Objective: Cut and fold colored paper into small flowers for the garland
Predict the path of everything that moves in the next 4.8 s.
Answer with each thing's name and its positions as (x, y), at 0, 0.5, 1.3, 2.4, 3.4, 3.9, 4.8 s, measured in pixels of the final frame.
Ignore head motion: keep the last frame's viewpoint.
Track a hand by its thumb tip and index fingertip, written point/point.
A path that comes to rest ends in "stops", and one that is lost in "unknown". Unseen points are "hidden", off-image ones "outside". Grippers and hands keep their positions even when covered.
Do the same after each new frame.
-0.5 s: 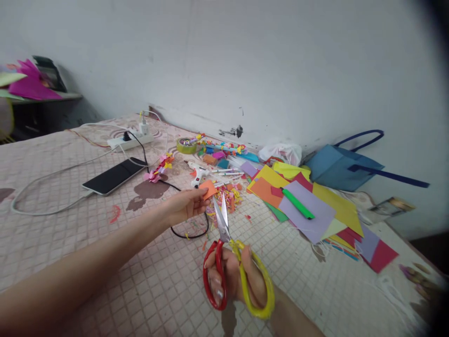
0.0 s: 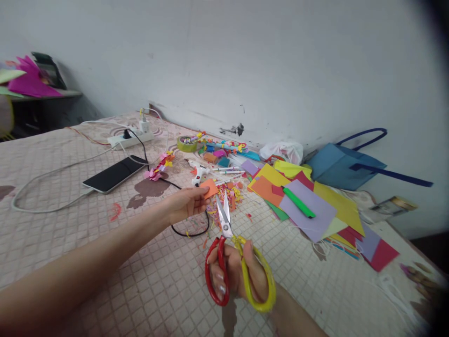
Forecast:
red and yellow scissors: (229, 237) (231, 235) (231, 235) (230, 236) (264, 208) (281, 202) (256, 217)
orange paper piece: (209, 188) (215, 196) (214, 196) (217, 202) (225, 223) (228, 219) (231, 229)
small orange paper square: hidden hidden hidden hidden (240, 225) (258, 215) (261, 216)
left hand: (209, 192)/(209, 193) (218, 199)/(214, 204) (217, 199)/(213, 203) (219, 205)/(214, 208) (229, 225)/(224, 227) (225, 220)/(225, 219) (231, 229)/(227, 231)
right hand: (250, 239)/(219, 267) (252, 238)/(217, 262) (249, 241)/(224, 265) (248, 243)/(224, 267) (246, 223)/(252, 223) (265, 209)/(268, 214) (236, 233)/(242, 231)

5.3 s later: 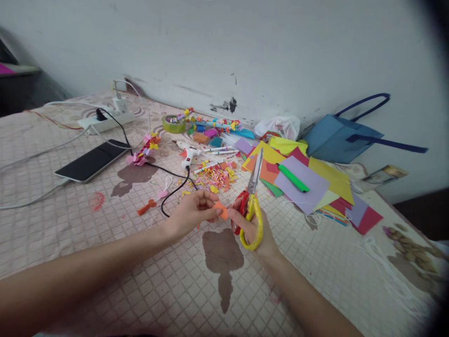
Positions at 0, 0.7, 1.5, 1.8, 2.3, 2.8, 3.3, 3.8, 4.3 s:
left hand: (225, 211)/(219, 203) (227, 214)/(224, 219) (229, 225)/(227, 228) (228, 218)/(226, 223) (224, 207)/(223, 219) (225, 213)/(223, 220) (227, 211)/(223, 219) (226, 213)/(220, 220) (229, 225)/(224, 227)

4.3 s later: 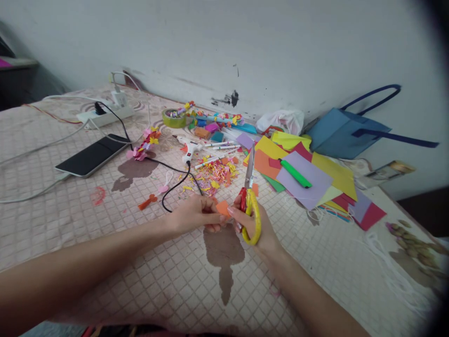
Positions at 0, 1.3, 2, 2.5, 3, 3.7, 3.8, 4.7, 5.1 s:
red and yellow scissors: (248, 188) (246, 189) (243, 191) (248, 189) (245, 191) (223, 212) stops
orange paper piece: (224, 209) (222, 212) (221, 213) (222, 211) (219, 199) (200, 167) stops
left hand: (230, 219)/(225, 222) (228, 217)/(220, 219) (222, 203)/(215, 212) (227, 210)/(222, 217) (222, 199)/(217, 206) (201, 169)/(200, 170) stops
right hand: (229, 207)/(237, 204) (228, 207)/(235, 205) (226, 210)/(234, 205) (229, 206)/(237, 205) (235, 205)/(235, 207) (243, 211)/(211, 237) stops

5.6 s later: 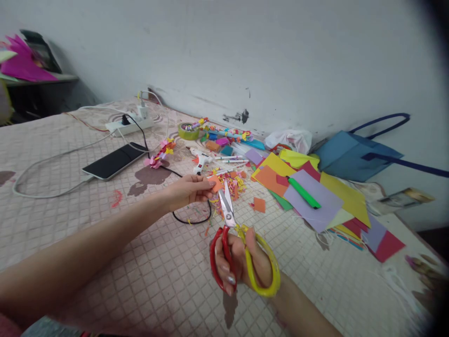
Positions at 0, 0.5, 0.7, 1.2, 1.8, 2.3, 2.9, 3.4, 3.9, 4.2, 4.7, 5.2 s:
red and yellow scissors: (232, 225) (232, 225) (232, 225) (232, 225) (230, 227) (229, 227) (253, 210) (255, 204) (253, 204) (260, 203) (255, 208) (254, 208)
orange paper piece: (215, 184) (217, 189) (217, 189) (216, 189) (217, 194) (215, 194) (226, 228) (226, 213) (236, 217) (236, 224) (235, 223) (233, 222)
left hand: (216, 185)/(213, 189) (217, 190)/(213, 195) (217, 191)/(213, 196) (216, 191)/(214, 196) (216, 196)/(212, 200) (216, 198)/(212, 200) (228, 229)/(224, 235) (228, 214)/(222, 219) (229, 217)/(233, 218) (229, 229)/(237, 230) (236, 229)/(232, 227) (236, 228)/(232, 221)
right hand: (251, 225)/(219, 253) (251, 226)/(223, 251) (251, 226)/(225, 251) (249, 228)/(226, 253) (247, 229)/(223, 255) (246, 231)/(224, 254) (232, 228)/(240, 225) (238, 221)/(247, 218) (243, 216)/(244, 224) (241, 222)/(246, 219) (236, 226)/(244, 222) (236, 225)/(242, 223)

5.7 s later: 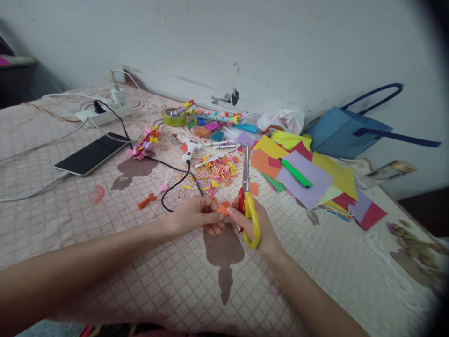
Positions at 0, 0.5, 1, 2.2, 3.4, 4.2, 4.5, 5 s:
red and yellow scissors: (246, 191) (246, 191) (247, 190) (266, 176) (252, 181) (251, 188) stops
small orange paper square: (254, 189) (254, 189) (254, 189) (253, 188) (229, 207) (227, 206) stops
left hand: (229, 218)/(225, 222) (230, 214)/(224, 219) (224, 202)/(223, 215) (222, 209)/(220, 205) (223, 208)/(230, 208) (227, 209)/(222, 208) (226, 204)/(222, 206) (226, 203)/(219, 195)
right hand: (227, 209)/(234, 207) (227, 210)/(234, 207) (228, 207)/(236, 207) (255, 189)/(260, 187) (237, 200)/(244, 198) (232, 203)/(240, 201) (232, 203)/(240, 201) (236, 198)/(238, 204)

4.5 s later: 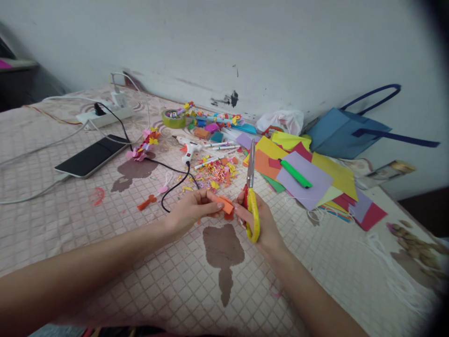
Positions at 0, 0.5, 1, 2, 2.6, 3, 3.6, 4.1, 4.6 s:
red and yellow scissors: (250, 188) (251, 188) (244, 192) (245, 192) (246, 192) (245, 192) (242, 193) (246, 190) (246, 190)
left hand: (226, 205)/(222, 207) (225, 204)/(219, 196) (227, 208)/(221, 200) (229, 215)/(226, 220) (229, 216)/(226, 220) (230, 221)/(228, 223) (227, 206)/(222, 217) (221, 199)/(227, 202) (223, 206)/(221, 208)

